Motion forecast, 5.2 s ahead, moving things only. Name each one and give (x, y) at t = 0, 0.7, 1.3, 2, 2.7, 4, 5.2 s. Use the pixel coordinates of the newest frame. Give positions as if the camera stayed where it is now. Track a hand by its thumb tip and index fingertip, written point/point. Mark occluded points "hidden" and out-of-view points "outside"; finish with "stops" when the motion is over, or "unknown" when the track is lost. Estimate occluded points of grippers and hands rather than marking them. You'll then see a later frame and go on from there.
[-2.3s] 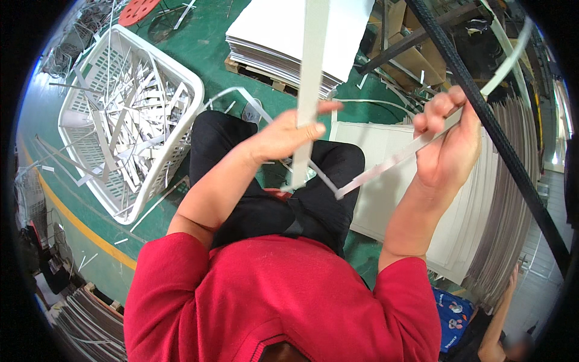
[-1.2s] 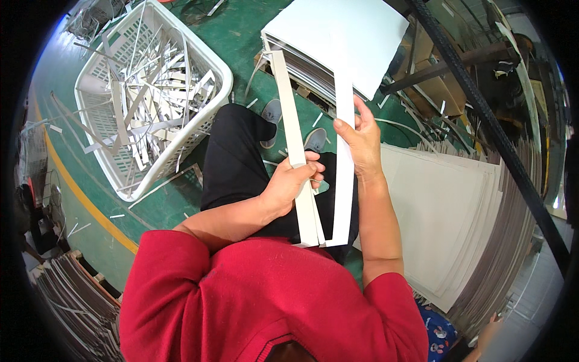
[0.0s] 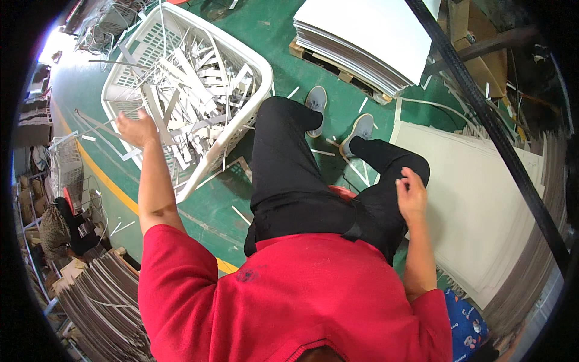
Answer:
large white cardboard sheet: (466, 204) (466, 204) (456, 205) (462, 215) (497, 245) (516, 269) (477, 209)
cardboard trim frame: hidden hidden hidden hidden (427, 247) (443, 187) (439, 152)
left hand: (141, 108)/(120, 114) (178, 120)/(177, 119) (197, 98)/(192, 95) (323, 95)/(321, 81) (392, 141)/(394, 133) (444, 209)/(448, 175) (440, 174)/(443, 160)
right hand: (400, 182)/(406, 169) (421, 196)/(426, 189) (450, 264)/(450, 268) (455, 261)/(451, 268) (456, 261)/(455, 260) (447, 271)/(459, 261) (473, 200)/(471, 191)

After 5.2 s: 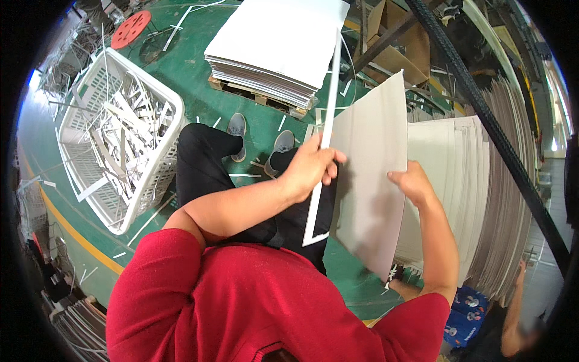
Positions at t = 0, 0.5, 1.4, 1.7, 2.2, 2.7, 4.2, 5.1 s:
large white cardboard sheet: (369, 172) (441, 165) outside outside outside (282, 13) (270, 31) (276, 36)
cardboard trim frame: (327, 136) (312, 139) (304, 144) (300, 134) (309, 122) (319, 134) (314, 143) (319, 137)
left hand: (331, 156)/(336, 143) (314, 146)/(318, 133) (303, 164)/(307, 153) (298, 158)/(305, 149) (306, 146)/(312, 139) (315, 146)/(325, 140) (314, 152)/(320, 148) (317, 162)/(326, 152)
right hand: (389, 176)/(388, 169) (516, 237)/(518, 229) outside outside outside (295, 37)/(289, 32) (276, 70)/(270, 60) (326, 124)/(344, 105)

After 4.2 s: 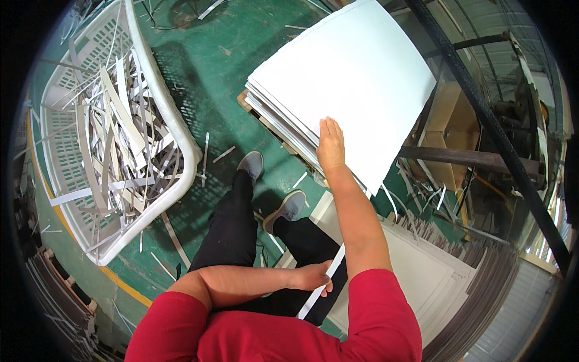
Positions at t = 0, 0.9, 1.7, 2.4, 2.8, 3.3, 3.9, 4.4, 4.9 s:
cardboard trim frame: (332, 267) (341, 270) (418, 324) (369, 361) outside (326, 319) (316, 337) (335, 277) (332, 298)
left hand: (329, 280)/(335, 272) (328, 294)/(338, 281) (402, 301)/(419, 262) outside/(386, 361) outside (307, 298)/(331, 274) (334, 313)/(342, 306) (297, 297)/(304, 280) (317, 319)/(320, 285)
right hand: (327, 136)/(326, 120) (354, 260)/(380, 248) outside outside/(438, 339) outside/(349, 333) (342, 325)/(351, 323) outside (379, 257)/(372, 258) (347, 291)/(352, 289)

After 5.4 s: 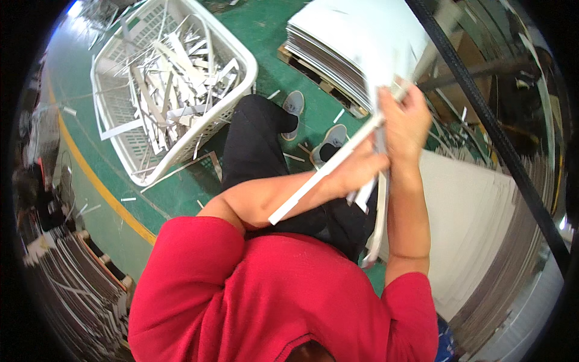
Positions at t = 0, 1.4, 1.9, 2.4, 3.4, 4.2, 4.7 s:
large white cardboard sheet: (443, 222) (421, 213) (425, 221) (427, 221) (478, 255) (483, 230) (421, 93)
left hand: (397, 158)/(397, 121) (311, 165)/(309, 164) (311, 162)/(308, 159) (307, 160)/(306, 161) (392, 169)/(387, 163) (442, 147)/(435, 129) (294, 62)/(319, 52)
right hand: (383, 89)/(393, 82) (419, 271)/(421, 279) (421, 273)/(423, 281) (430, 266)/(430, 277) (426, 239)/(428, 241) (402, 263)/(404, 257) (408, 223)/(387, 191)

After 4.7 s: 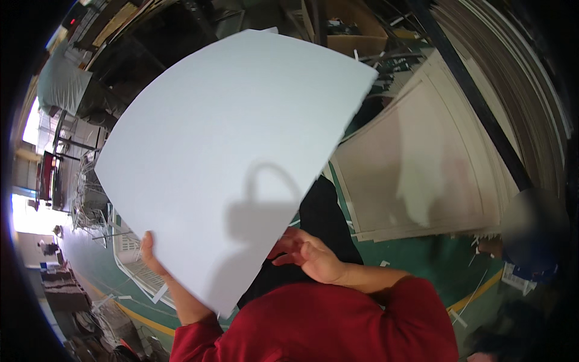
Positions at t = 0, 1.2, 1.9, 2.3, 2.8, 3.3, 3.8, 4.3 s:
large white cardboard sheet: (226, 149) (231, 82) (234, 86) (230, 95) (240, 94) (239, 89) (224, 84) (207, 91)
left hand: (150, 233)/(164, 208) (197, 154)/(190, 156) (199, 152)/(194, 155) (199, 151)/(197, 156) (193, 107)/(185, 115) (198, 80)/(201, 91) (209, 86)/(199, 81) (231, 116)/(227, 106)
right hand: (303, 242)/(274, 231) (286, 112)/(293, 113) (280, 114)/(296, 116) (285, 117)/(301, 119) (295, 64)/(308, 66) (275, 41)/(281, 52) (272, 50)/(282, 42) (266, 95)/(263, 86)

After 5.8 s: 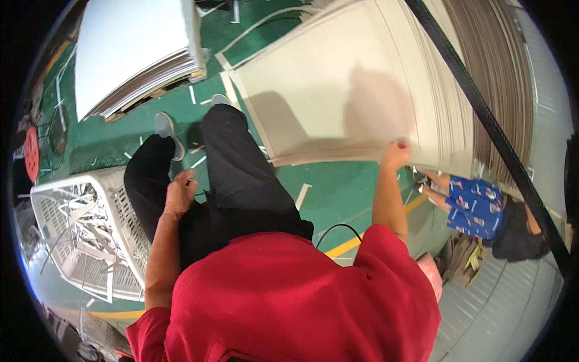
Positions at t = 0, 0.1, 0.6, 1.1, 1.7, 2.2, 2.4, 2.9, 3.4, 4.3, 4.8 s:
large white cardboard sheet: (330, 95) (332, 94) (332, 88) (332, 95) (331, 110) (217, 156) (211, 159) (231, 117) (249, 108) (238, 125) (251, 104)
cardboard trim frame: hidden hidden hidden hidden (399, 126) (173, 194) (159, 207) (201, 159) (145, 103) (259, 35) outside
left hand: (194, 182)/(191, 173) (193, 181)/(190, 171) (186, 181)/(183, 172) (182, 179)/(179, 173) (194, 177)/(192, 168) (169, 158)/(176, 133) (158, 178)/(156, 147) (222, 173)/(217, 129) (245, 155)/(254, 122) (223, 153)/(190, 119) (248, 164)/(240, 111)
right hand: (394, 141)/(399, 143) (390, 150)/(394, 152) (389, 131)/(392, 134) (421, 153)/(427, 160) (409, 146)/(409, 144) (253, 252)/(241, 249) (237, 264)/(219, 261) (269, 195)/(252, 146) (272, 179)/(265, 143) (368, 134)/(362, 109) outside

